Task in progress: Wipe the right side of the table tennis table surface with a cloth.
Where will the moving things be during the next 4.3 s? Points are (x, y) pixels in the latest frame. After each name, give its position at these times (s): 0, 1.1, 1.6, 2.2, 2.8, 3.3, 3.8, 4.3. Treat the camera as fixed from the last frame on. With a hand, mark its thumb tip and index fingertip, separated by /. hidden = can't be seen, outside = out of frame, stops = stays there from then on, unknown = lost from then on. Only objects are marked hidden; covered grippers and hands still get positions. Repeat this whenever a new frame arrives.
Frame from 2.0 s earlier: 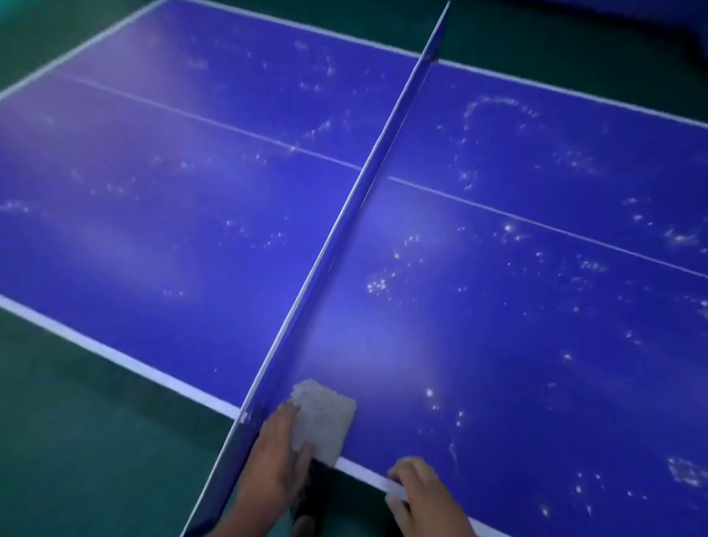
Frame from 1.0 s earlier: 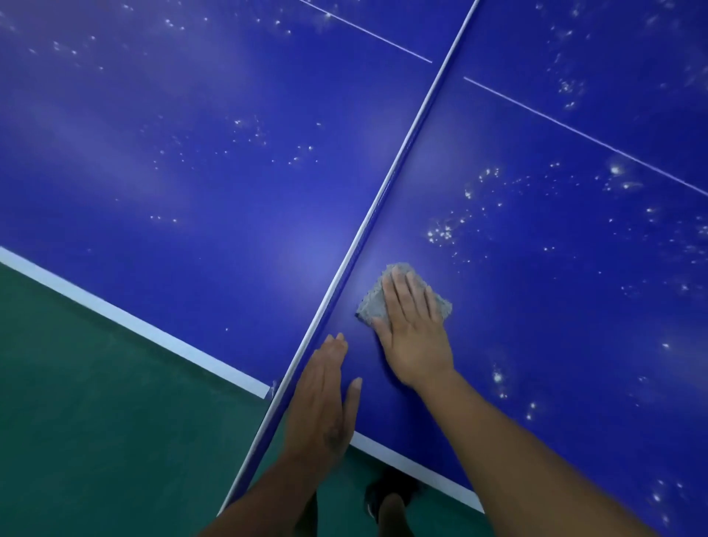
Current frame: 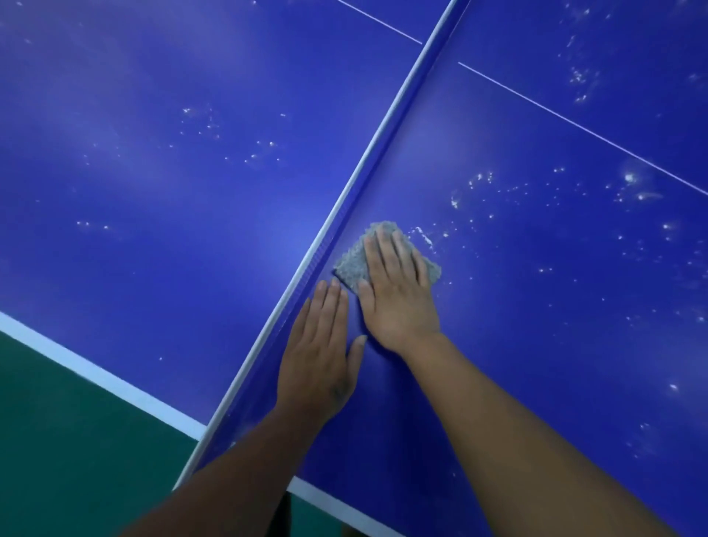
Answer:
gray cleaning cloth: (386, 265) (453, 169) (492, 158) (572, 162) (557, 170) (570, 193) (578, 232) (473, 211)
left hand: (357, 332)/(335, 289) (397, 237)/(381, 194) (396, 237)/(381, 197) (397, 235)/(382, 199) (395, 236)/(382, 200) (395, 235)/(381, 198) (395, 234)/(381, 198) (389, 235)/(381, 199)
right hand: (367, 278)/(376, 235) (432, 162)/(459, 133) (466, 145)/(497, 123) (553, 146)/(582, 131) (537, 155)/(568, 140) (556, 170)/(590, 163) (558, 212)/(589, 203) (448, 200)/(476, 179)

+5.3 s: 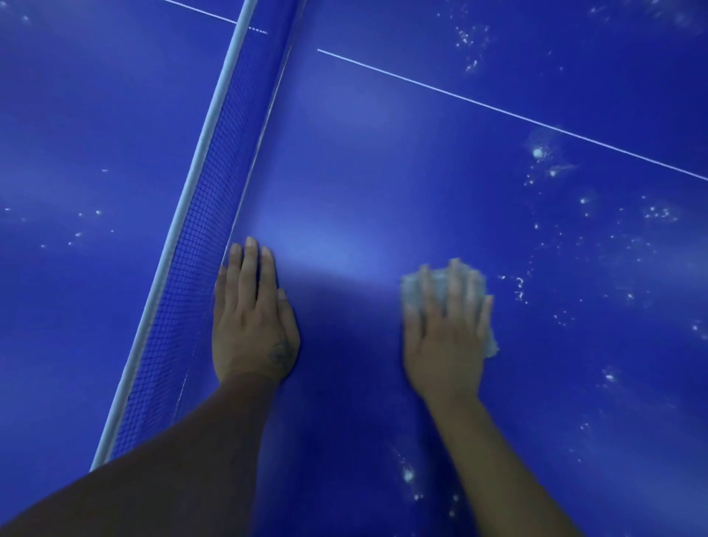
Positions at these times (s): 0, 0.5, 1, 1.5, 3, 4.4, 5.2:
gray cleaning cloth: (448, 311) (362, 320) (363, 381) (494, 337) (448, 459) (488, 532) (476, 467)
left hand: (271, 288)/(253, 251) (273, 290)/(253, 249) (272, 297)/(253, 259) (255, 407)/(243, 365) (255, 410)/(237, 365) (323, 409)/(272, 376) (322, 409)/(273, 376)
right hand: (418, 305)/(433, 271) (327, 325)/(331, 286) (330, 381)/(337, 339) (467, 321)/(499, 291) (417, 448)/(449, 403) (450, 530)/(472, 479) (443, 472)/(461, 420)

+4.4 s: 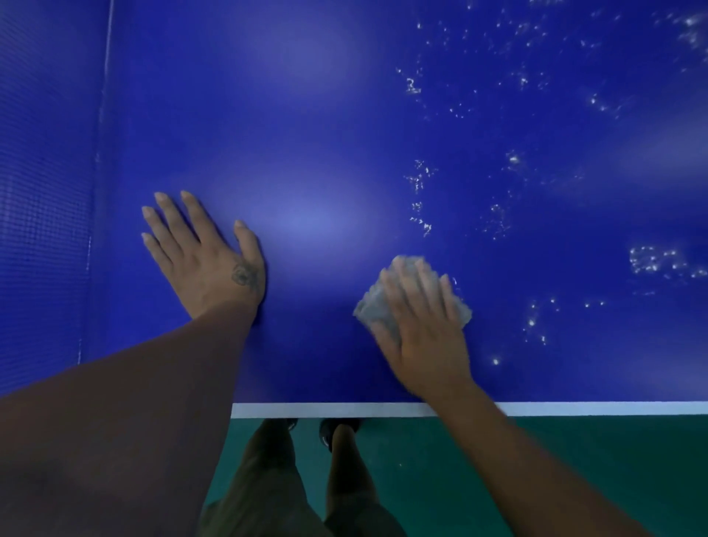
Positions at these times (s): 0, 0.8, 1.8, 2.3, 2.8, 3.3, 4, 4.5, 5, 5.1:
gray cleaning cloth: (413, 308) (392, 254) (409, 183) (353, 214) (343, 195) (426, 103) (431, 58) (451, 12) outside outside
left hand: (231, 223)/(172, 198) (230, 223)/(173, 197) (227, 222)/(172, 197) (227, 222)/(172, 198) (227, 222)/(173, 198) (260, 184)/(203, 152) (298, 79)/(247, 43) stops
right hand: (379, 316)/(392, 270) (361, 264)/(373, 219) (379, 178)/(412, 142) (331, 223)/(326, 183) (334, 216)/(324, 174) (405, 111)/(425, 65) (405, 66)/(426, 25) (429, 12)/outside outside outside

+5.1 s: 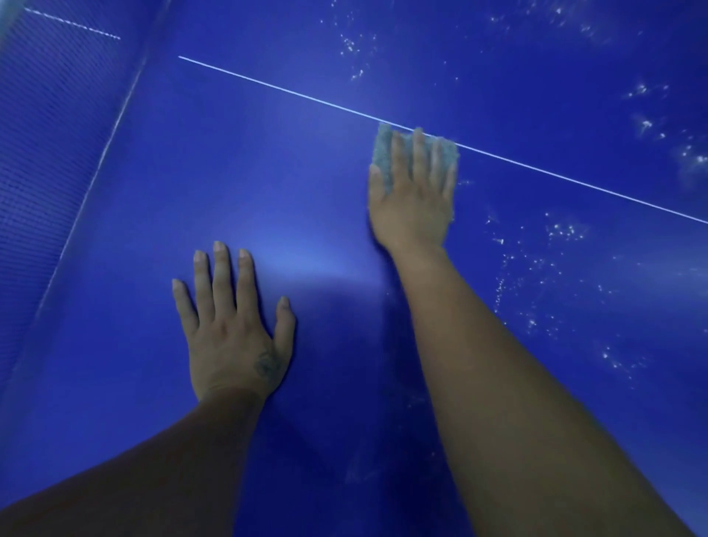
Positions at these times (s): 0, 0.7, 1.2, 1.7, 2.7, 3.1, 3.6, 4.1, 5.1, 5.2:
gray cleaning cloth: (413, 172) (398, 217) (502, 257) (500, 218) (514, 271) (441, 329) (409, 324) (505, 345) (329, 503) (355, 519)
left hand: (278, 299)/(232, 253) (279, 298)/(234, 252) (278, 299)/(233, 253) (279, 299)/(234, 252) (278, 298)/(233, 253) (277, 299)/(232, 253) (279, 299)/(234, 253) (260, 362)/(228, 310) (224, 455)/(195, 402) (224, 455)/(196, 402)
right hand: (379, 168)/(405, 134) (363, 217)/(388, 178) (474, 250)/(506, 222) (474, 211)/(500, 184) (483, 263)/(516, 237) (407, 331)/(427, 289) (372, 321)/(401, 282) (474, 333)/(509, 304) (289, 519)/(312, 462) (317, 534)/(335, 476)

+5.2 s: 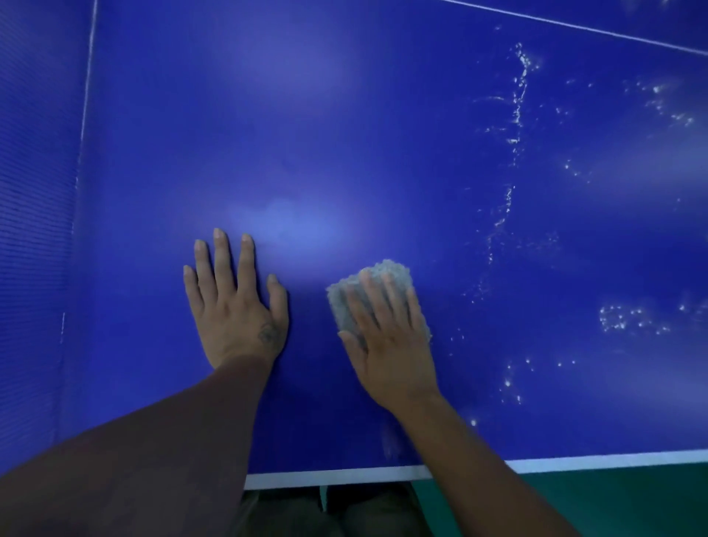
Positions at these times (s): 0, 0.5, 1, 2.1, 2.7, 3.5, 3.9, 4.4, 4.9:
gray cleaning cloth: (378, 309) (355, 330) (427, 340) (392, 406) (456, 387) (484, 373) (452, 426) (476, 361) (463, 268)
left hand: (264, 274)/(232, 235) (266, 278)/(234, 239) (267, 354)/(241, 315) (251, 359)/(235, 323) (262, 355)/(236, 321) (362, 294)/(320, 260) stops
right hand: (351, 326)/(357, 282) (320, 340)/(340, 296) (395, 340)/(417, 302) (365, 419)/(366, 377) (430, 395)/(436, 354) (460, 386)/(462, 347) (432, 452)/(416, 415) (458, 382)/(451, 341) (443, 279)/(440, 241)

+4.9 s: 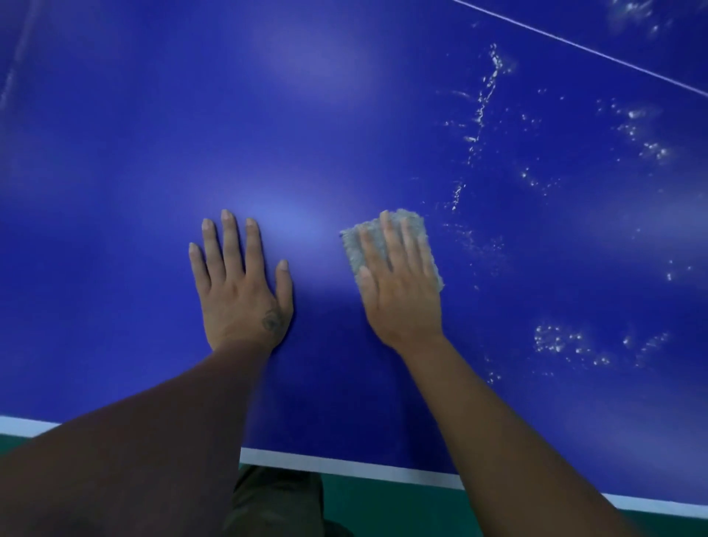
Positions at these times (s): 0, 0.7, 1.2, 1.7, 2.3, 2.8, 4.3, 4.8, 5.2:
gray cleaning cloth: (392, 257) (454, 216) (471, 196) (436, 132) (454, 80) (429, 51) (474, 109) (542, 160) (494, 194)
left hand: (276, 260)/(236, 220) (277, 261)/(237, 221) (294, 234)/(258, 194) (343, 118)/(305, 80) (345, 111)/(310, 74) (345, 111)/(309, 74) (346, 113)/(311, 73) (348, 114)/(311, 74) (334, 192)/(311, 150)
right hand: (369, 265)/(373, 225) (426, 213)/(452, 177) (449, 191)/(475, 162) (411, 132)/(432, 97) (431, 79)/(452, 47) (402, 45)/(425, 14) (454, 98)/(480, 73) (525, 145)/(557, 129) (472, 190)/(493, 160)

